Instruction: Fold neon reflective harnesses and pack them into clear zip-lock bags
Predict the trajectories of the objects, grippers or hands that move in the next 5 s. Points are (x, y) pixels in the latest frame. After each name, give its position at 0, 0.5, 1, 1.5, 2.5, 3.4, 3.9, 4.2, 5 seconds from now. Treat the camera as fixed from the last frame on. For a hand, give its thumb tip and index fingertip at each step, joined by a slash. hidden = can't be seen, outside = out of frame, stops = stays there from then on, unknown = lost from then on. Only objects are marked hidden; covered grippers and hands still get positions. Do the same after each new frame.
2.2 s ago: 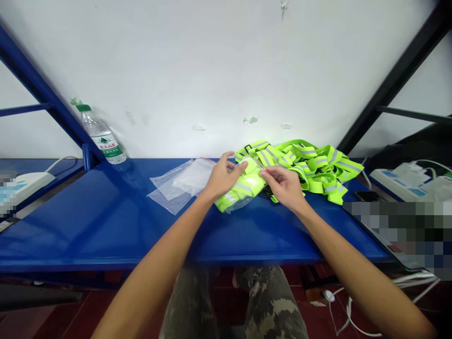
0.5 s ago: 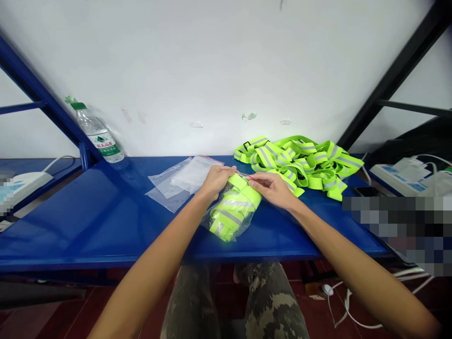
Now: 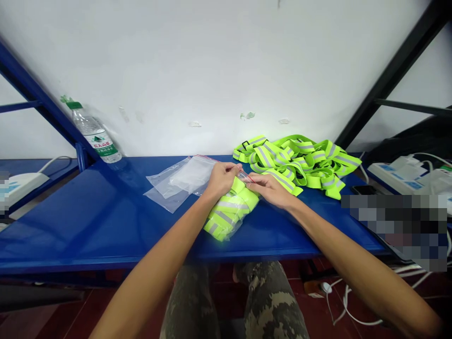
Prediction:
clear zip-lock bag with folded neon harness: (231, 207) (233, 202) (235, 202) (232, 202) (232, 205) (232, 206) (233, 206) (233, 209) (240, 210)
left hand: (242, 165)/(243, 173) (240, 167)/(236, 179) (245, 169)/(240, 177) (245, 172)/(241, 178) (248, 180)/(244, 176) (244, 176)/(242, 171) (244, 175)/(244, 169) (244, 178)/(243, 173) (248, 178)/(244, 170)
right hand: (245, 185)/(238, 188) (248, 181)/(244, 181) (250, 181)/(251, 177) (253, 184)/(254, 179) (251, 188)/(251, 192) (248, 183)/(242, 181) (248, 183)/(246, 192) (248, 184)/(247, 193) (251, 182)/(246, 182)

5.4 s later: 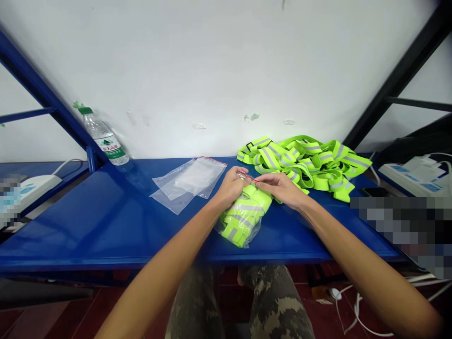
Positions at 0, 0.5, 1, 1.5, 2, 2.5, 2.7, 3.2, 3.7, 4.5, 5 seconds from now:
left hand: (252, 180)/(249, 172) (250, 180)/(245, 171) (254, 180)/(247, 172) (252, 180)/(246, 171) (251, 179)/(244, 170) (255, 180)/(248, 170) (255, 179)/(247, 170) (253, 178)/(246, 171) (257, 180)/(249, 170) (249, 176)/(241, 169) (253, 180)/(247, 163)
right hand: (255, 184)/(251, 185) (254, 184)/(248, 187) (255, 182)/(253, 181) (256, 184)/(252, 184) (256, 186)/(249, 186) (256, 183)/(254, 187) (257, 184)/(258, 184) (258, 183)/(255, 186) (256, 184)/(256, 188) (263, 182)/(264, 180) (262, 183)/(263, 181)

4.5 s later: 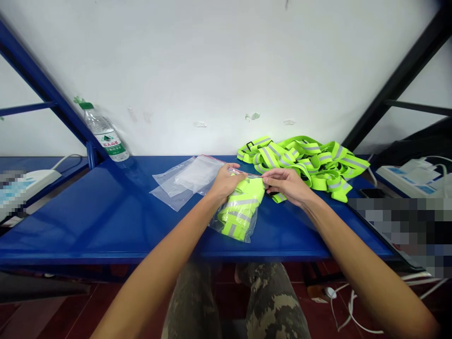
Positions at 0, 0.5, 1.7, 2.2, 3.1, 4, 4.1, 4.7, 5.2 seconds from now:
clear zip-lock bag with folded neon harness: (241, 207) (243, 211) (240, 213) (239, 215) (251, 169) stops
left hand: (249, 175)/(241, 167) (252, 179)/(247, 161) (246, 174)/(249, 159) (248, 174)/(252, 160) (239, 173)/(245, 172) (244, 184)/(245, 185) (243, 184)/(245, 185) (241, 182)/(242, 184) (241, 182)/(243, 182)
right hand: (262, 181)/(263, 179) (261, 182)/(262, 180) (258, 186)/(255, 185) (258, 189)/(263, 198) (260, 176)/(253, 175) (258, 189)/(258, 194) (258, 190)/(256, 193) (257, 188)/(255, 189) (257, 186)/(257, 186)

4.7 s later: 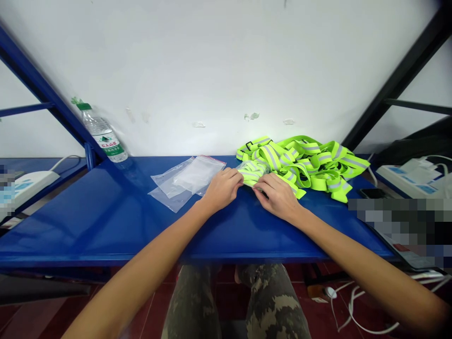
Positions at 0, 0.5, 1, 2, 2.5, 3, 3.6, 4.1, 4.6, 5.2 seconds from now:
clear zip-lock bag with folded neon harness: (252, 172) (252, 173) (252, 174) (255, 174) (256, 175) (256, 173) (253, 174) (250, 173) (247, 170) (229, 155)
left hand: (240, 183)/(241, 185) (240, 183)/(242, 183) (242, 185)/(244, 186) (247, 187)/(246, 187) (250, 187)/(249, 188) (250, 187)/(250, 186) (247, 183)/(248, 182) (244, 180)/(246, 178) (241, 174)/(247, 171) (212, 176)/(205, 172)
right hand: (256, 189)/(254, 190) (257, 187)/(256, 187) (256, 187)/(256, 188) (256, 189)/(255, 190) (257, 187)/(254, 191) (259, 187)/(254, 188) (261, 184)/(260, 185) (263, 184)/(261, 183) (257, 185)/(260, 172) (249, 154)/(252, 154)

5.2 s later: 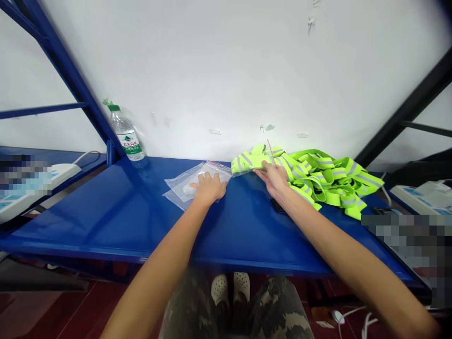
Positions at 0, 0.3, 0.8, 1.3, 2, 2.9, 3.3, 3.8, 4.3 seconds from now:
clear zip-lock bag with folded neon harness: (251, 162) (239, 161) (243, 168) stops
stack of empty clear zip-lock bags: (196, 185) (190, 185) (190, 187) (200, 203) (192, 197) (207, 196) stops
neon reflective harness with black buckles: hidden hidden (295, 188) (295, 188) (295, 188) (298, 186) (276, 155) (248, 148) (269, 153)
left hand: (226, 180)/(218, 176) (222, 182)/(210, 176) (226, 188)/(208, 173) (208, 221)/(220, 199) (218, 199)/(213, 179) (288, 194)/(289, 186) (250, 123)/(255, 97) (230, 110)/(201, 84) (232, 150)/(235, 139)
right hand: (264, 162)/(267, 162) (254, 165)/(254, 161) (249, 171)/(249, 170) (249, 174)/(250, 170) (230, 184)/(227, 175) (298, 189)/(299, 180) (293, 186)/(296, 174) (280, 180)/(282, 178) (330, 79)/(310, 106)

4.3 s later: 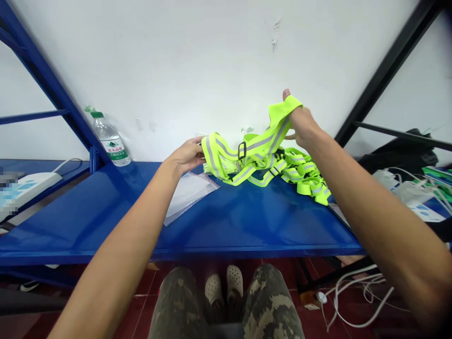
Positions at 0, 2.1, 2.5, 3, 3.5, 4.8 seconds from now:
neon reflective harness with black buckles: (247, 153) (262, 172) (257, 182) (256, 173) (243, 165) (255, 184)
left hand: (213, 151)/(216, 142) (218, 99)/(223, 110) (272, 133)/(266, 133) (257, 122)/(253, 125) (234, 118)/(232, 120) unknown

